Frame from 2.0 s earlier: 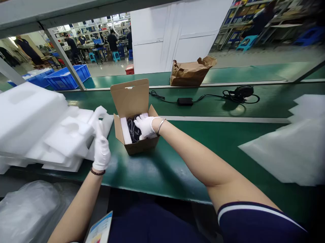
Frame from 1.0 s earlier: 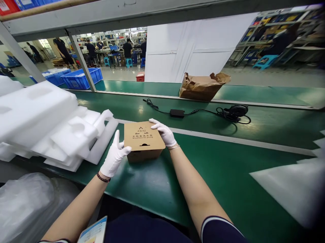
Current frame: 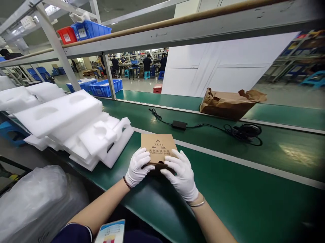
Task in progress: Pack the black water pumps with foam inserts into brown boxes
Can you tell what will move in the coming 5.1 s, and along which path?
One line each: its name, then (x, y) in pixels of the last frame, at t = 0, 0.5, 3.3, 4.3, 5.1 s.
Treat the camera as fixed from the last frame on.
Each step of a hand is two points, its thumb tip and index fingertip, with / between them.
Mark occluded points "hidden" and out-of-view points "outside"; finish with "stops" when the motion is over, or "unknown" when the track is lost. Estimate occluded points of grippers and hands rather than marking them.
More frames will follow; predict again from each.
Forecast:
brown printed cardboard box: (159, 150) (159, 152) (261, 153) stops
brown printed cardboard box: hidden hidden (161, 173) (169, 210) (179, 196)
left hand: (155, 168)/(151, 161) (158, 167)/(148, 159) (128, 135)/(138, 131) (174, 178)/(161, 173) (155, 208)/(149, 170)
right hand: (166, 166)/(166, 164) (160, 172)/(158, 166) (177, 126)/(188, 115) (178, 180)/(190, 182) (200, 241)/(239, 224)

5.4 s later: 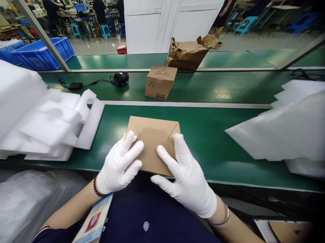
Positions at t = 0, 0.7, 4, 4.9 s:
brown printed cardboard box: (153, 144) (151, 141) (134, 103) (134, 103)
left hand: (141, 164)/(142, 141) (147, 173)/(146, 152) (147, 148)/(156, 138) unknown
right hand: (154, 172)/(158, 146) (154, 177)/(158, 153) (296, 111)/outside (203, 153)/(217, 140)

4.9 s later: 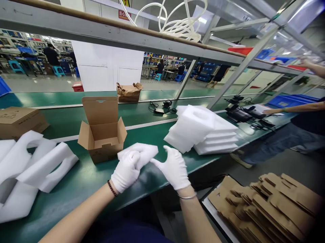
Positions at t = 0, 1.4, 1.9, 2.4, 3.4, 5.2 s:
black water pump: (167, 105) (167, 105) (167, 105) (138, 118) (130, 149) hidden
white foam insert with round hole: hidden hidden (162, 157) (162, 157) (162, 157) (154, 141)
black power adapter with cable: (159, 111) (149, 111) (141, 111) (141, 122) (141, 160) (141, 160)
right hand: (148, 161)/(154, 149) (147, 114)/(154, 109) (137, 112)/(144, 112) (138, 109)/(146, 112) (140, 159)/(140, 153) (147, 151)/(149, 144)

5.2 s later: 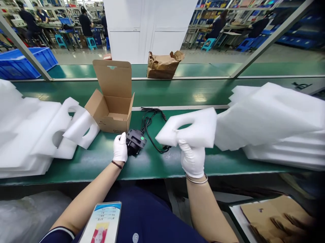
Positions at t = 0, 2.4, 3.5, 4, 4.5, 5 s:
black water pump: hidden (115, 159) (112, 155) (109, 156) (113, 155) (113, 152)
white foam insert with round hole: (189, 128) (128, 152) (125, 141) (123, 139) (124, 145) (130, 148)
white foam insert with cutout: (82, 128) (82, 128) (81, 127) (94, 154) (100, 156) (99, 147)
right hand: (178, 138)/(181, 130) (129, 140)/(130, 139) (107, 164)/(109, 163) (101, 160)/(104, 159) (106, 160)/(110, 154) (151, 136)/(159, 138)

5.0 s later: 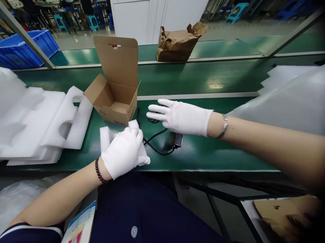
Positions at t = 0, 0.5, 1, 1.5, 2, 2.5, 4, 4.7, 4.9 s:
black water pump: (120, 144) (121, 146) (123, 147) (125, 149) (125, 149) (125, 149) (105, 93) (106, 107) (106, 107)
white foam insert with round hole: (138, 142) (141, 141) (138, 135) (140, 145) (139, 145) (139, 142) (117, 83) (118, 97) (118, 97)
white foam insert with cutout: (106, 140) (107, 139) (107, 153) (107, 153) (107, 153) (107, 153) (89, 91) (94, 106) (94, 106)
black power adapter with cable: (176, 139) (188, 158) (165, 151) (161, 153) (161, 153) (161, 153) (161, 153) (161, 153) (135, 123)
left hand: (148, 159)/(140, 140) (145, 154)/(139, 137) (141, 122)/(136, 124) (133, 128)/(131, 123) (129, 131)/(130, 131) (108, 127)/(111, 124) (94, 98)/(93, 93) (91, 107)/(97, 108) (130, 133)/(127, 126)
right hand: (163, 129)/(172, 132) (165, 124)/(162, 118) (106, 167)/(114, 136) (129, 118)/(129, 125) (134, 119)/(134, 124) (136, 99)/(140, 87) (121, 90)/(120, 84) (134, 104)/(141, 95) (136, 133)/(145, 115)

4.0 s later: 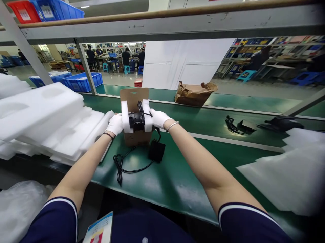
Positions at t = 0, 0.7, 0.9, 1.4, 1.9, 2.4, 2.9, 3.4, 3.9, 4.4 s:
black water pump: (137, 121) (137, 131) (137, 131) (137, 131) (137, 131) (137, 131) hidden hidden hidden hidden
white foam insert with round hole: (147, 115) (146, 126) (146, 126) (146, 126) (146, 126) (146, 126) (146, 126) hidden hidden hidden
white foam insert with cutout: (125, 117) (128, 128) stops
black power adapter with cable: (156, 151) (156, 151) (155, 151) (166, 163) (166, 164) (152, 165) (152, 107) (136, 124) hidden hidden
left hand: (127, 123)/(126, 119) (129, 129)/(131, 131) (149, 158)/(145, 152) (168, 166)/(164, 164) (173, 170)/(163, 157) (146, 169)/(152, 164) (146, 146)/(145, 134) (150, 142)/(150, 137) (150, 143)/(148, 139) (142, 143)/(143, 142)
right hand: (149, 122)/(148, 116) (157, 134)/(163, 128) (152, 160)/(162, 146) (167, 174)/(173, 160) (179, 191)/(174, 167) (163, 168)/(155, 158) (155, 115)/(158, 104) (142, 121)/(139, 119) (137, 132)/(136, 130) (137, 127)/(137, 127)

